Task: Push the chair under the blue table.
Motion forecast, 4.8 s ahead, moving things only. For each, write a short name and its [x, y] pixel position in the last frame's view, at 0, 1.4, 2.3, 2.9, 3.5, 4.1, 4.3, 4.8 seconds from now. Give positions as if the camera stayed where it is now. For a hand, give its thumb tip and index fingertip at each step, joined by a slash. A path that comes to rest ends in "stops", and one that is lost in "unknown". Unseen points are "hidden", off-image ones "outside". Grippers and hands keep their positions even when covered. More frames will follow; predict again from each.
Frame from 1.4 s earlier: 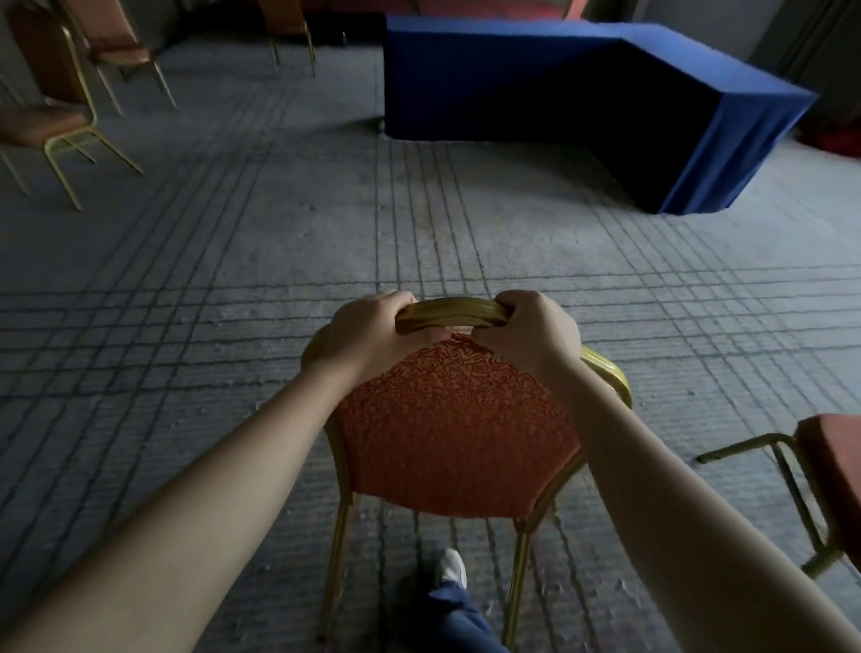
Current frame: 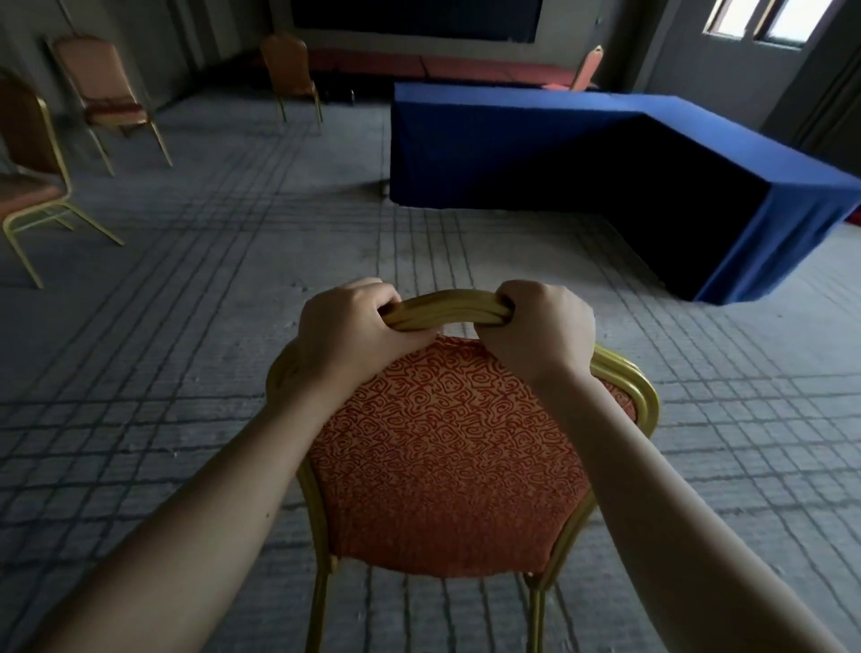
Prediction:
red banquet chair with gold frame: [448, 458] [317, 114] [311, 60] [317, 43] [336, 33] [369, 26] [381, 25] [421, 31]
left hand: [439, 324]/[389, 332] [305, 64]/[291, 67] [306, 30]/[297, 32] [312, 19]/[305, 21] [339, 13]/[334, 15] [375, 10]/[373, 11] [390, 10]/[389, 12] [432, 16]/[433, 18]
right hand: [490, 320]/[506, 327] [323, 68]/[329, 70] [319, 33]/[323, 34] [323, 22]/[325, 22] [348, 18]/[349, 17] [383, 13]/[384, 14] [396, 14]/[397, 16] [437, 18]/[439, 22]

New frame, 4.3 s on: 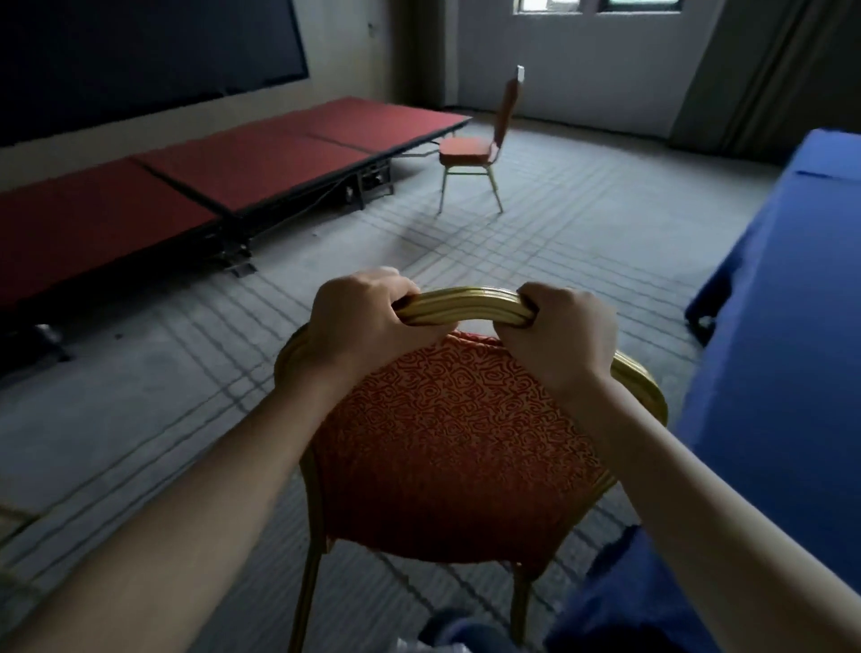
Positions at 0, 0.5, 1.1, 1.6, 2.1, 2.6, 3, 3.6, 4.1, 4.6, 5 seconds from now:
red banquet chair with gold frame: [451, 451] [533, 269] [622, 174] [693, 138] [744, 130] [779, 130] [784, 131] [748, 136] [668, 152] [646, 153] [654, 145]
left hand: [454, 316]/[415, 315] [550, 189]/[530, 187] [661, 122]/[653, 120] [736, 104]/[731, 103] [798, 103]/[794, 104] [825, 115]/[827, 118] [831, 116]/[835, 119] [784, 124]/[795, 121] [676, 148]/[691, 151] [654, 148]/[664, 152] [661, 136]/[659, 152]
right hand: [504, 317]/[522, 325] [585, 191]/[594, 203] [694, 128]/[695, 138] [760, 111]/[755, 120] [812, 115]/[804, 117] [831, 126]/[821, 122] [840, 125]/[830, 126] [795, 127]/[787, 126] [680, 147]/[678, 150] [648, 150]/[657, 155] [659, 141]/[658, 147]

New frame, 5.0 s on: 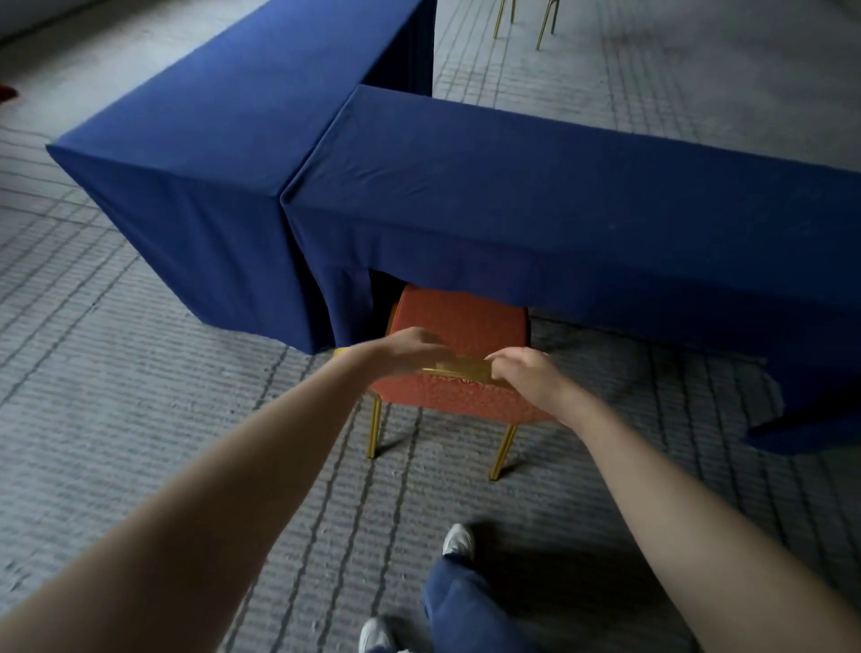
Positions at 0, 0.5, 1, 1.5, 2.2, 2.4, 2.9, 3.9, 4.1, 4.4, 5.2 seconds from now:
red banquet chair with gold frame: [455, 377] [471, 358] [458, 401] [455, 416] [449, 420] [446, 416] [439, 379] [430, 344] [430, 341] [436, 310] [441, 278]
left hand: [453, 358]/[447, 367] [444, 338]/[432, 347] [417, 373]/[399, 384] [407, 370]/[364, 386] [403, 362]/[362, 385] [395, 358]/[361, 377] [385, 323]/[359, 337] [384, 249]/[367, 255] [377, 245]/[368, 250] [400, 226]/[381, 238] [433, 222]/[443, 203]
right hand: [488, 363]/[477, 366] [501, 353]/[499, 360] [512, 383]/[533, 395] [513, 384]/[532, 416] [503, 382]/[526, 415] [499, 374]/[518, 406] [489, 331]/[506, 358] [477, 267]/[489, 276] [472, 265]/[481, 282] [467, 243]/[471, 261] [459, 230]/[460, 212]

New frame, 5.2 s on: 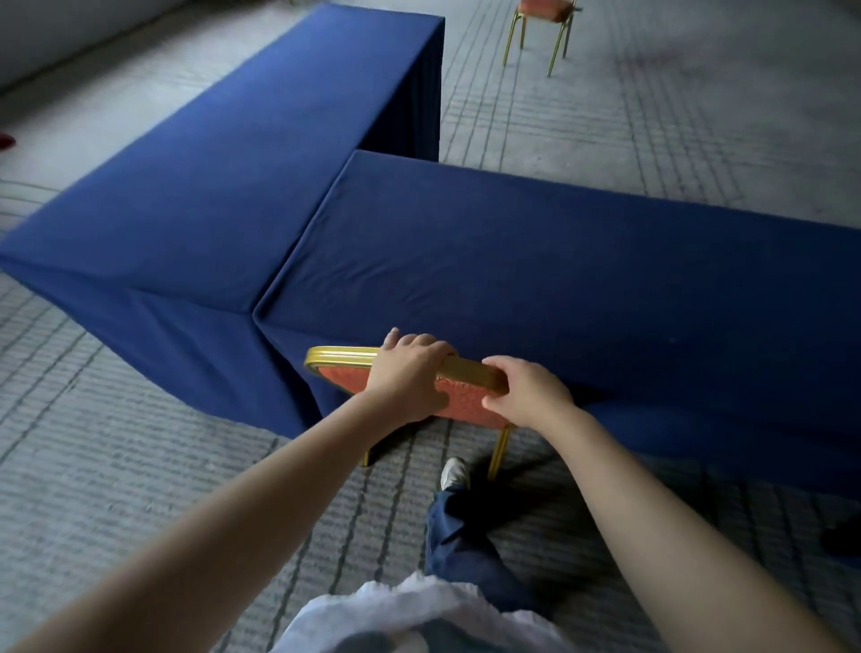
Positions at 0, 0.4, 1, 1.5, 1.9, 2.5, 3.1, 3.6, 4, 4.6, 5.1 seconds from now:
red banquet chair with gold frame: [455, 399] [440, 396] [435, 406] [397, 387] [397, 387] hidden hidden hidden hidden hidden hidden
left hand: [445, 391]/[457, 357] [406, 356]/[423, 357] [444, 381]/[441, 377] [632, 402]/[652, 392] outside unknown
right hand: [480, 397]/[480, 362] [470, 387]/[469, 366] [485, 411]/[472, 387] [682, 449]/[665, 421] outside unknown

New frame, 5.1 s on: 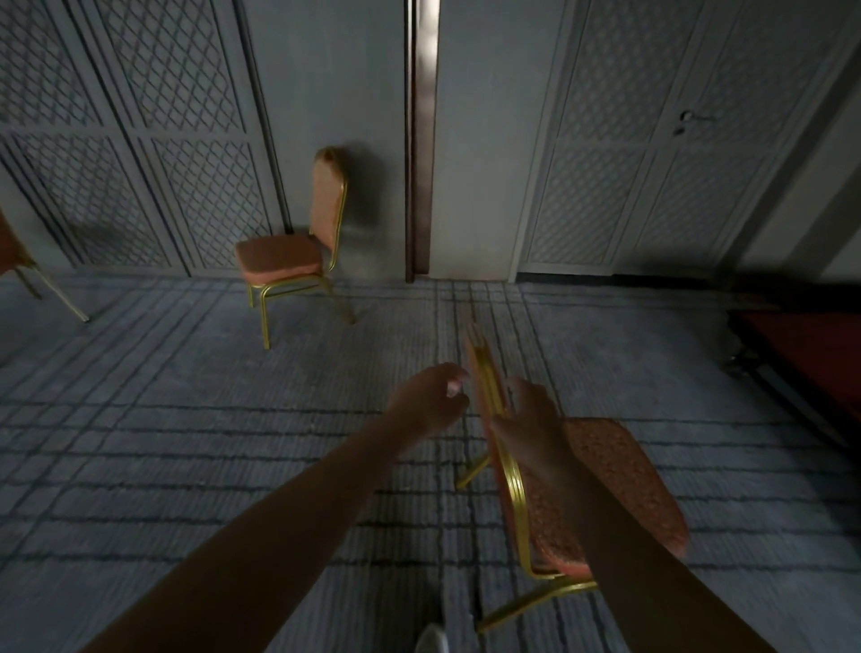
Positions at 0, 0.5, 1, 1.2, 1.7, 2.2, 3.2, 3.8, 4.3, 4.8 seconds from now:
red banquet chair with gold frame: [552, 491] [548, 483] [539, 478] [541, 481] [566, 477] [625, 464] [735, 491] outside outside outside
left hand: [462, 399]/[464, 380] [473, 355]/[484, 337] [475, 364]/[487, 352] [480, 360]/[492, 350] [543, 334]/[550, 322] [671, 302]/[673, 295] outside outside unknown
right hand: [478, 409]/[494, 396] [468, 378]/[486, 376] [479, 377]/[489, 384] [483, 369]/[494, 379] [552, 342]/[561, 357] [690, 321]/[701, 327] outside outside unknown

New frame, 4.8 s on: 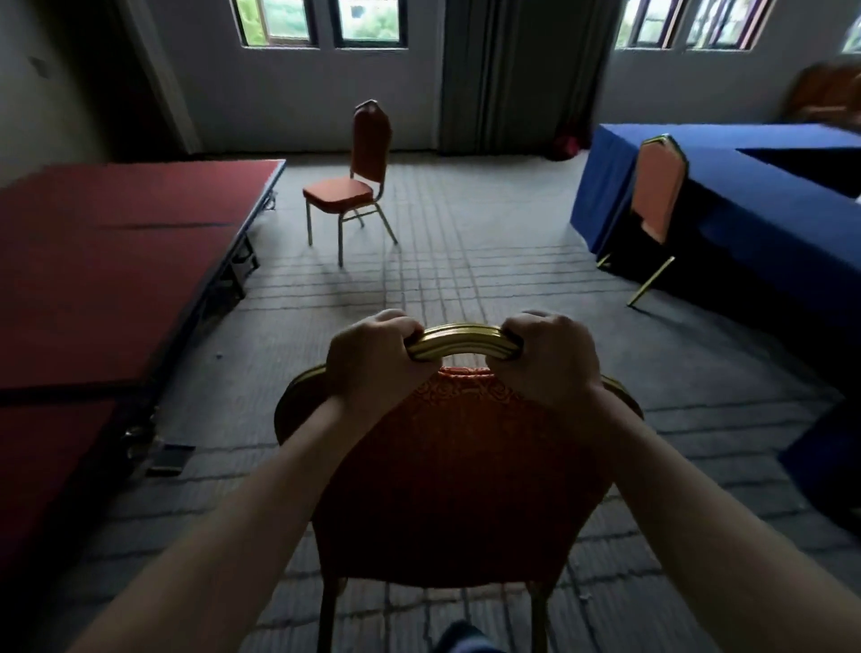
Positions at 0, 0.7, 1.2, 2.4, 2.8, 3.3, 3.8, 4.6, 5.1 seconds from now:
red banquet chair with gold frame: [455, 478] [555, 279] [606, 219] [721, 158] [746, 156] [761, 153] [733, 160] [671, 181] [658, 192]
left hand: [435, 354]/[420, 350] [555, 212]/[546, 211] [621, 168]/[613, 167] [745, 133]/[742, 131] [771, 135]/[770, 133] [785, 134]/[784, 133] [757, 142]/[753, 141] [679, 163]/[671, 174] [660, 178]/[655, 186]
right hand: [491, 353]/[502, 350] [596, 214]/[600, 218] [651, 170]/[654, 174] [764, 135]/[768, 137] [790, 138]/[794, 138] [806, 136]/[809, 137] [775, 145]/[777, 145] [679, 182]/[688, 186] [657, 192]/[669, 196]

